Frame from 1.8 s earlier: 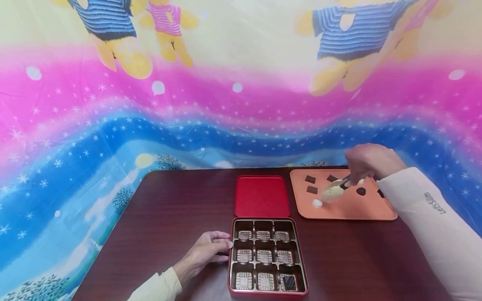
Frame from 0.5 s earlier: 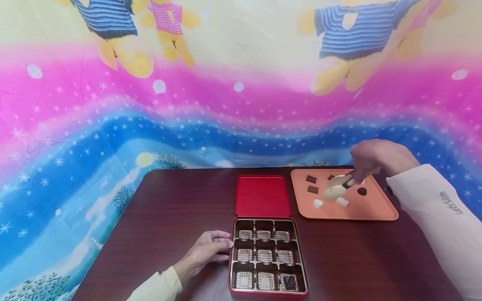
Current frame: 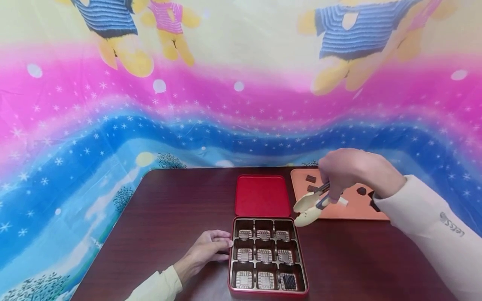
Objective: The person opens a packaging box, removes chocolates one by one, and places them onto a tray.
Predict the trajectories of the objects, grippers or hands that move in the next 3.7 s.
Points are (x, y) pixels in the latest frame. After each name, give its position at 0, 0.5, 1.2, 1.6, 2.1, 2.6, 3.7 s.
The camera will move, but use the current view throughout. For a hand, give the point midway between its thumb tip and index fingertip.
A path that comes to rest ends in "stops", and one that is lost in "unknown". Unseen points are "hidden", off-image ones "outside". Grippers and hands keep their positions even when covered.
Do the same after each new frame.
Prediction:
cream-tipped metal tongs: (319, 199) (307, 230) (304, 251) (305, 252) (303, 259) (300, 262) (302, 253)
right hand: (339, 199) (326, 226) (318, 246) (317, 248) (315, 254) (313, 255) (316, 247)

